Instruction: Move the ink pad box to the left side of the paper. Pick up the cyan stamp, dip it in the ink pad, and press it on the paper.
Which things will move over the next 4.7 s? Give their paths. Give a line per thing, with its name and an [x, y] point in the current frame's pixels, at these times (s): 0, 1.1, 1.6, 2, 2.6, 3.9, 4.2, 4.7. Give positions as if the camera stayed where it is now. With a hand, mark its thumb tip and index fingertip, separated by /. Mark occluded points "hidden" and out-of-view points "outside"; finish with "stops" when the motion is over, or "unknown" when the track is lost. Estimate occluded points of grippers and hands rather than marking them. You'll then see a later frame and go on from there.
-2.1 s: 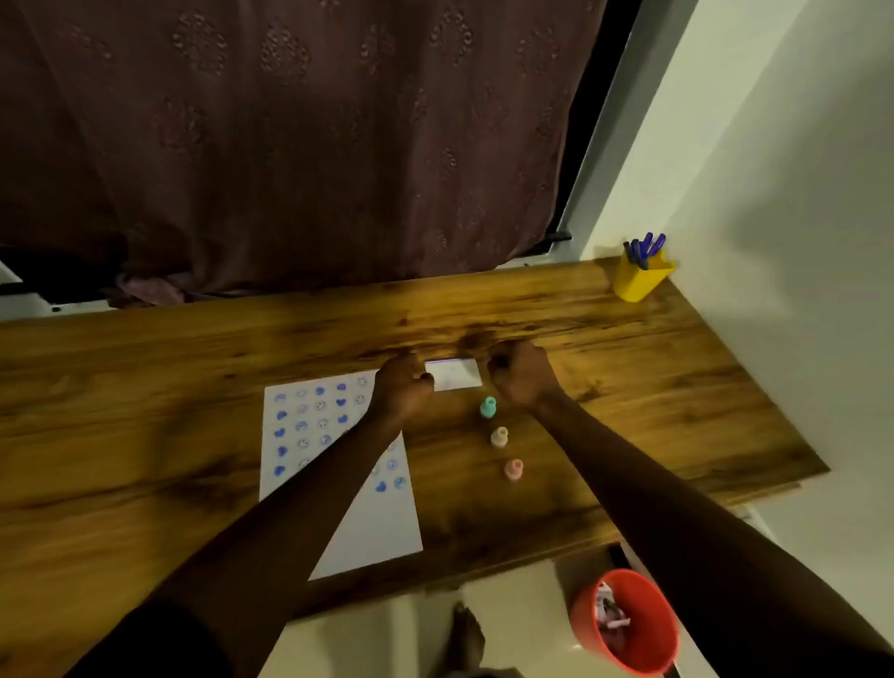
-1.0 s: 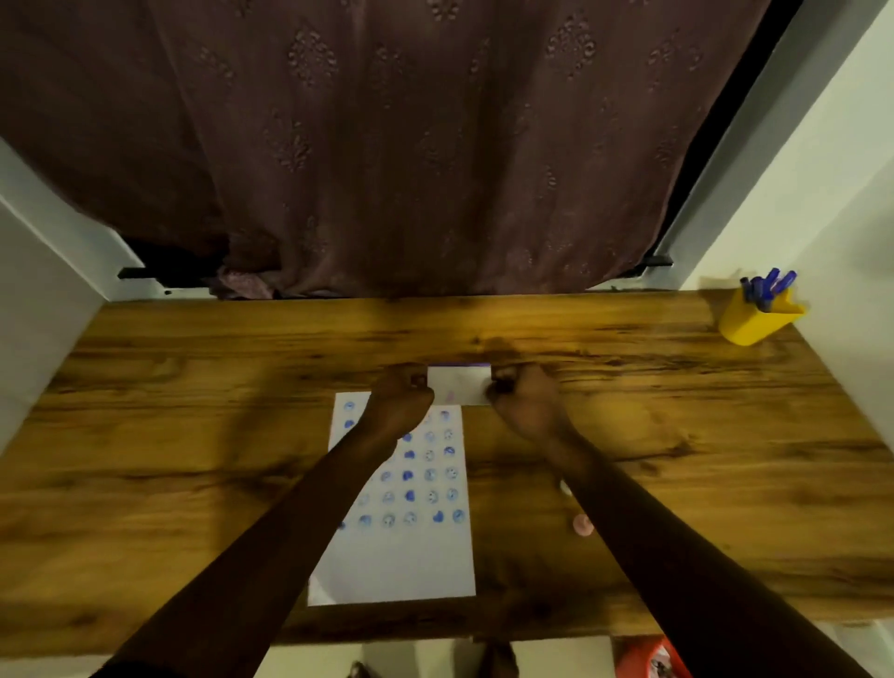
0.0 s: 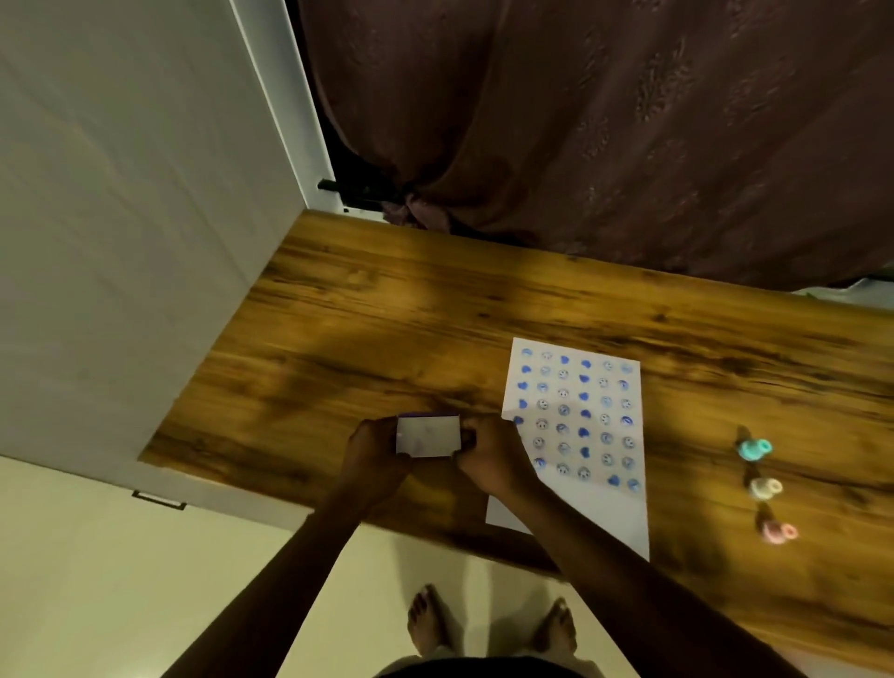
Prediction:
cyan stamp: [754, 449] [754, 449] [754, 449] [754, 449] [749, 446] [656, 396] [531, 414] [433, 436]
cyan stamp cap: hidden hidden hidden hidden hidden [625, 388] [479, 392] [382, 406]
left hand: [410, 455]/[405, 425] [405, 401]/[419, 393] [409, 390]/[414, 375] [454, 374]/[456, 359] [667, 431]/[666, 419] [634, 403]/[632, 382] [486, 400]/[488, 393] [391, 408]/[397, 396]
right hand: [453, 450]/[458, 426] [450, 441]/[457, 427] [454, 445]/[460, 430] [506, 419]/[517, 405] [755, 445]/[764, 423] [684, 405]/[676, 383] [538, 420]/[541, 412] [434, 446]/[433, 421]

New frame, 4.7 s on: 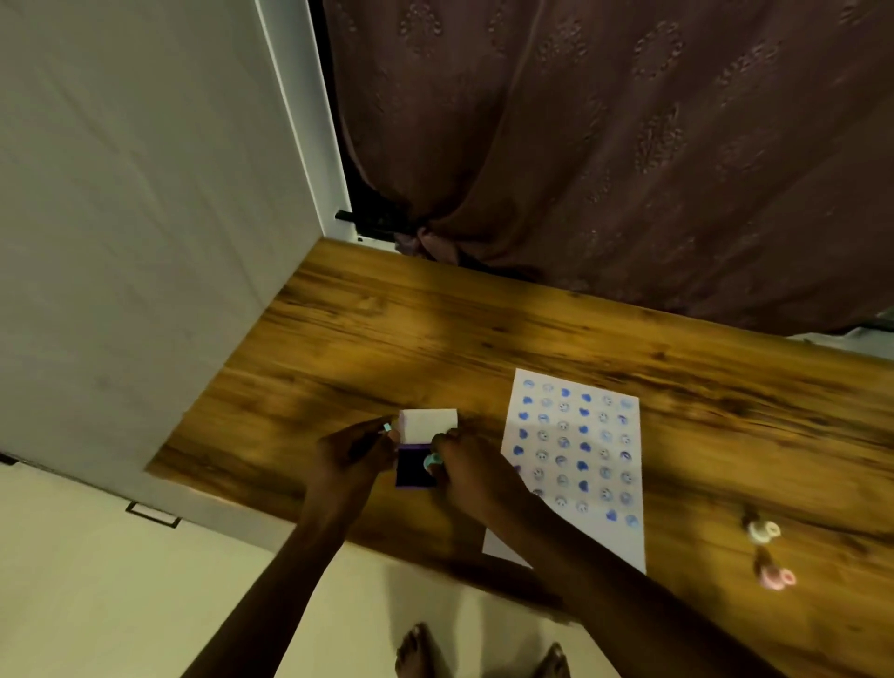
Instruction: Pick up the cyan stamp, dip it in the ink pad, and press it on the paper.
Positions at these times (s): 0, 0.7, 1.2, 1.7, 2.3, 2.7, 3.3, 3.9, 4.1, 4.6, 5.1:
cyan stamp: [433, 461] [475, 461] [507, 460] [517, 506] [508, 511] [518, 501] [589, 490] [629, 498] [649, 498] [719, 496] [789, 489]
cyan stamp cap: [386, 428] [396, 423] [415, 428] [453, 437] [460, 439] [479, 448] [569, 482] [621, 495] [641, 495] hidden hidden
left hand: [395, 430]/[400, 419] [403, 430]/[404, 417] [419, 440]/[420, 421] [456, 449]/[458, 436] [465, 452]/[466, 433] [483, 462]/[486, 435] [571, 499]/[570, 441] [623, 511]/[648, 464] [642, 511]/[668, 468] [716, 516]/[749, 468] [727, 514]/[742, 491]
right hand: [434, 470]/[434, 446] [432, 463]/[431, 453] [500, 463]/[507, 464] [508, 508]/[518, 493] [498, 514]/[510, 491] [508, 504]/[515, 490] [595, 497]/[590, 480] [635, 508]/[628, 482] [657, 508]/[644, 486] [743, 499]/[726, 491] [793, 497]/[793, 481]

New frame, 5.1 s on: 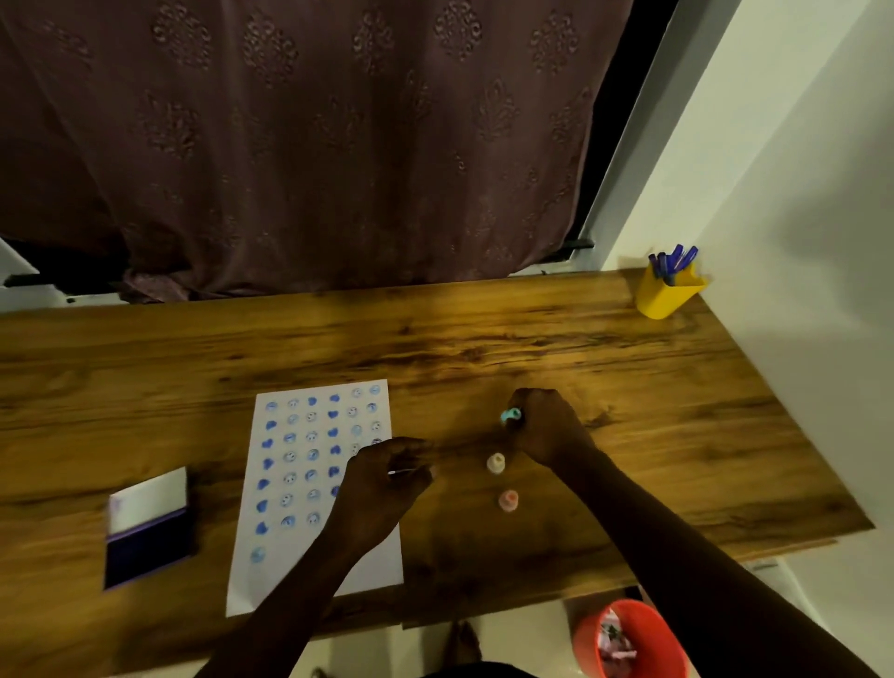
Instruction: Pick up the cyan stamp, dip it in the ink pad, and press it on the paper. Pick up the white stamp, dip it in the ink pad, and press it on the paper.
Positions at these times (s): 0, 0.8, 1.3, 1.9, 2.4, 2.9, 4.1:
white stamp: [496, 463] [501, 457] [421, 442] [241, 484] [147, 534] hidden [379, 419]
white stamp cap: hidden hidden hidden [212, 493] [13, 571] [28, 560] [255, 473]
left hand: [435, 469]/[435, 445] [431, 469]/[431, 447] [398, 464]/[393, 431] [219, 512]/[214, 488] [40, 577]/[21, 557] [56, 570]/[33, 550] [263, 487]/[260, 462]
right hand: [509, 423]/[512, 407] [499, 489]/[505, 457] [424, 434]/[431, 445] [229, 490]/[225, 475] [136, 541]/[140, 521] [158, 540]/[159, 543] [373, 426]/[370, 422]

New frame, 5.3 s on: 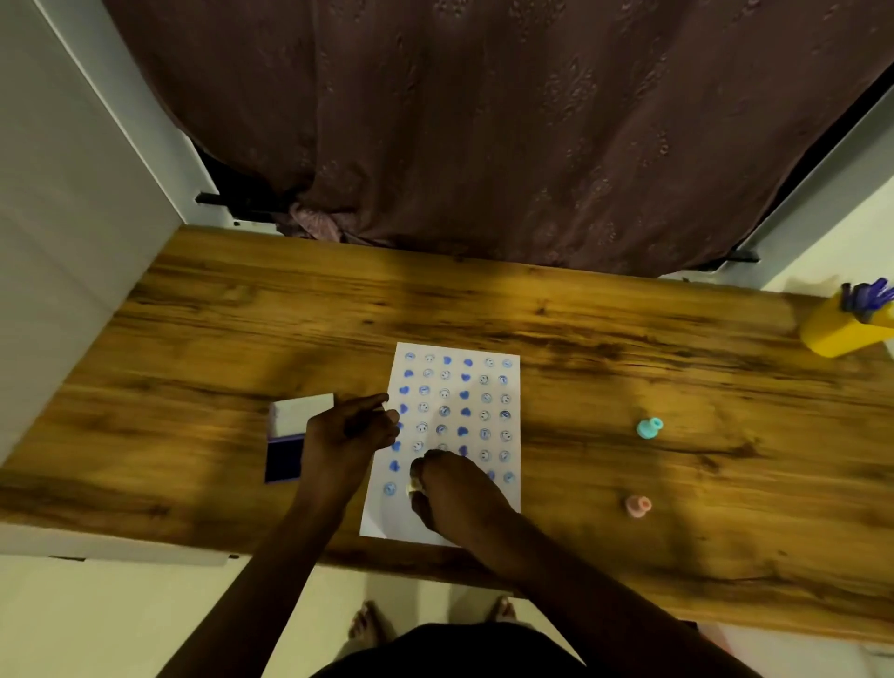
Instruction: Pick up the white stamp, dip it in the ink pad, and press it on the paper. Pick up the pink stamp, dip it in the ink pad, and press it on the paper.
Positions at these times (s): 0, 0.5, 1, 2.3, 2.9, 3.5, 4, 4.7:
white stamp: [415, 489] [414, 483] [474, 432] [596, 420] stops
pink stamp: [638, 506] [638, 506] [638, 506] [638, 506] [638, 506] [600, 470] [483, 454] [321, 443]
white stamp cap: [386, 407] [394, 405] [458, 433] hidden hidden hidden hidden hidden
pink stamp cap: hidden hidden hidden hidden hidden hidden [475, 453] [254, 465]
left hand: [391, 416]/[389, 399] [402, 419]/[397, 396] [459, 447]/[460, 403] [517, 450]/[516, 430] [530, 451]/[529, 433] [536, 468]/[537, 444] [470, 461]/[475, 421] [257, 479]/[256, 453]
right hand: [411, 496]/[420, 474] [413, 483]/[423, 453] [479, 436]/[477, 428] [599, 422]/[601, 409] [629, 483]/[647, 476] [602, 460]/[605, 478] [488, 437]/[486, 449] [312, 442]/[321, 429]

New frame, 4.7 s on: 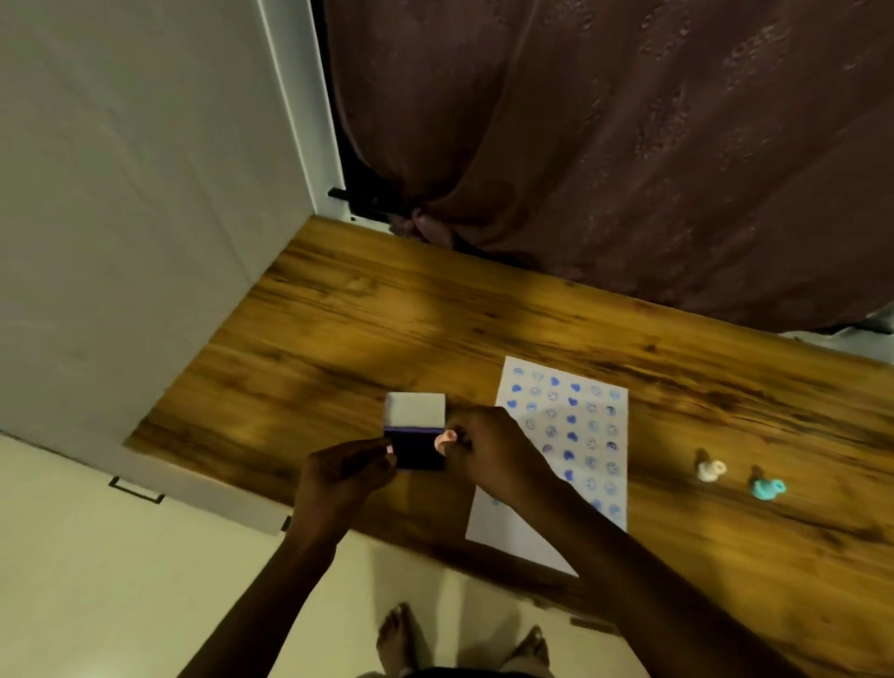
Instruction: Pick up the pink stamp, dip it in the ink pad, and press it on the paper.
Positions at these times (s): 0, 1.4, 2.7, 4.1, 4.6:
pink stamp: [446, 440] [509, 443] [545, 507] [727, 504] [829, 505]
pink stamp cap: [390, 450] [419, 452] [506, 458] hidden hidden
left hand: [392, 463]/[392, 439] [419, 468]/[418, 436] [507, 473]/[507, 454] [683, 511]/[691, 472] [689, 509]/[693, 488]
right hand: [439, 438]/[444, 427] [499, 442]/[508, 452] [539, 503]/[551, 496] [728, 506]/[723, 498] [832, 501]/[832, 513]

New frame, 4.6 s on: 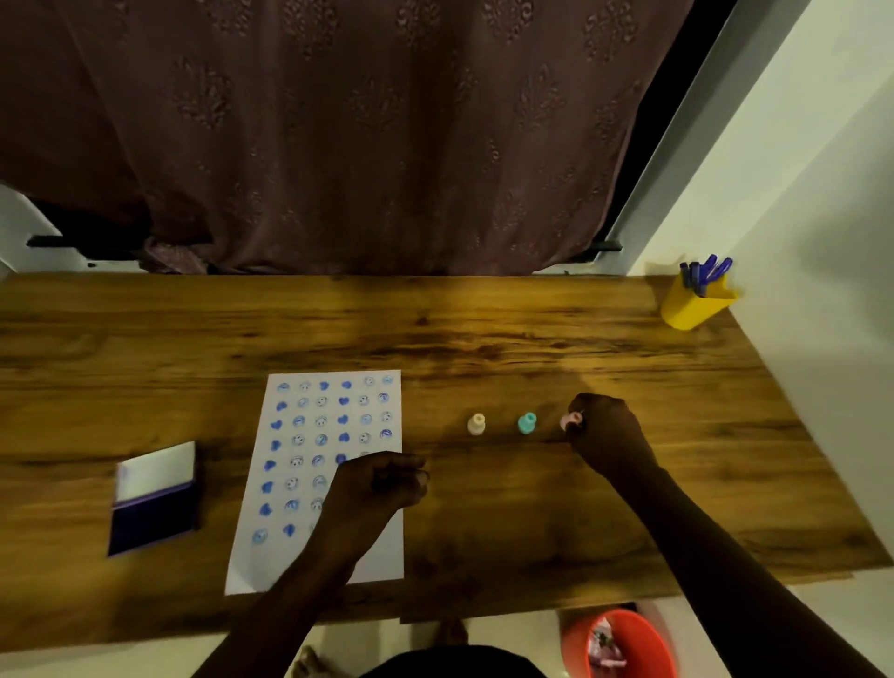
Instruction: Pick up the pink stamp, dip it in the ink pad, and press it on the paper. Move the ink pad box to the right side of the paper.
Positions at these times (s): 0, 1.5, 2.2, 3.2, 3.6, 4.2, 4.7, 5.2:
ink pad box with white lid: [154, 498] [154, 498] [148, 499] [131, 536] [150, 537] [153, 531] [213, 497] [421, 480]
left hand: [425, 479]/[423, 458] [134, 503]/[141, 489] [68, 504]/[91, 489] [69, 543]/[69, 517] [84, 569]/[89, 548] [99, 567]/[95, 543] [168, 532]/[161, 503] [394, 497]/[386, 474]
right hand: [573, 416]/[575, 427] [236, 449]/[246, 447] [178, 468]/[188, 458] [129, 504]/[160, 500] [164, 528]/[182, 506] [181, 521]/[180, 504] [247, 499]/[249, 480] [464, 486]/[458, 474]

